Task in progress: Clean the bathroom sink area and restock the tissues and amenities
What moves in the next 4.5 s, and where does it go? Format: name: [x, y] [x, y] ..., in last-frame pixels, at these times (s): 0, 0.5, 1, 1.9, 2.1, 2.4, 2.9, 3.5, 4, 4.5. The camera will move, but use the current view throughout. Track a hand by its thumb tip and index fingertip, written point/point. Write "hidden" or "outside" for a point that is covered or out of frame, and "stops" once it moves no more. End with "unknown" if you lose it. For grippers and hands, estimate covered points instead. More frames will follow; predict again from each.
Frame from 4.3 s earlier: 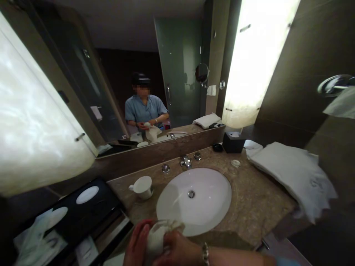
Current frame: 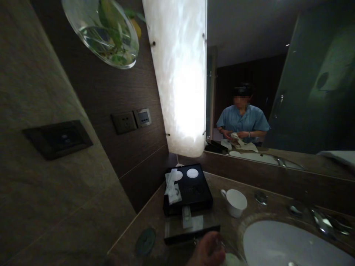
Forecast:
clear drinking glass: [215, 248] [192, 165] [192, 169] stops
small square amenity packet with dark ring: [175, 194] [176, 194] [176, 194] [183, 233] [201, 215] [207, 220] [196, 237] [201, 219] stops
bunch of long white amenity packets: [170, 183] [170, 183] [172, 179] [155, 231] [172, 229] [179, 229] [160, 245] [146, 256] [173, 263] [169, 253]
long flat white amenity packet: hidden hidden hidden hidden hidden hidden hidden hidden outside [186, 243]
narrow white amenity sachet: [187, 216] [187, 216] [187, 216] [187, 216] [187, 216] [187, 216] [187, 216] [184, 233] [176, 231] [176, 231]
small wrapped round soap: [198, 221] hidden hidden hidden hidden hidden hidden [174, 228] [201, 241] [201, 241]
left hand: [218, 249]/[217, 233] [196, 168]/[188, 158] [175, 187]/[167, 179] [165, 236]/[154, 228] [176, 242]/[168, 227] [177, 255]/[176, 239] [163, 264]/[158, 252] outside/[147, 261] outside [163, 265]/[168, 263]

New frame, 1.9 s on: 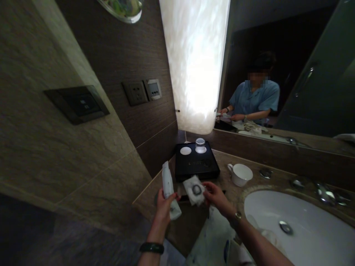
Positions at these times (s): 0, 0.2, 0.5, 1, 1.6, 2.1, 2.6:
small square amenity packet with dark ring: [195, 190] [210, 179] [215, 183] [205, 195] [210, 182] stops
bunch of long white amenity packets: [169, 189] [182, 189] [188, 190] [173, 199] [163, 205] [185, 211] [181, 205]
long flat white amenity packet: hidden hidden hidden hidden hidden [193, 232] [196, 199]
small wrapped round soap: hidden hidden hidden hidden [186, 188] [211, 197] [211, 197]
left hand: [179, 192]/[169, 187] [187, 197]/[180, 187] [188, 206]/[187, 196] [179, 210]/[173, 203] [169, 213]/[165, 208] [186, 224]/[185, 215] [179, 210]/[182, 210]
right hand: [202, 191]/[201, 185] [217, 182]/[218, 179] [223, 186]/[220, 180] [210, 201]/[203, 191] [199, 200]/[194, 194] [189, 213]/[187, 207] [197, 199]/[195, 188]

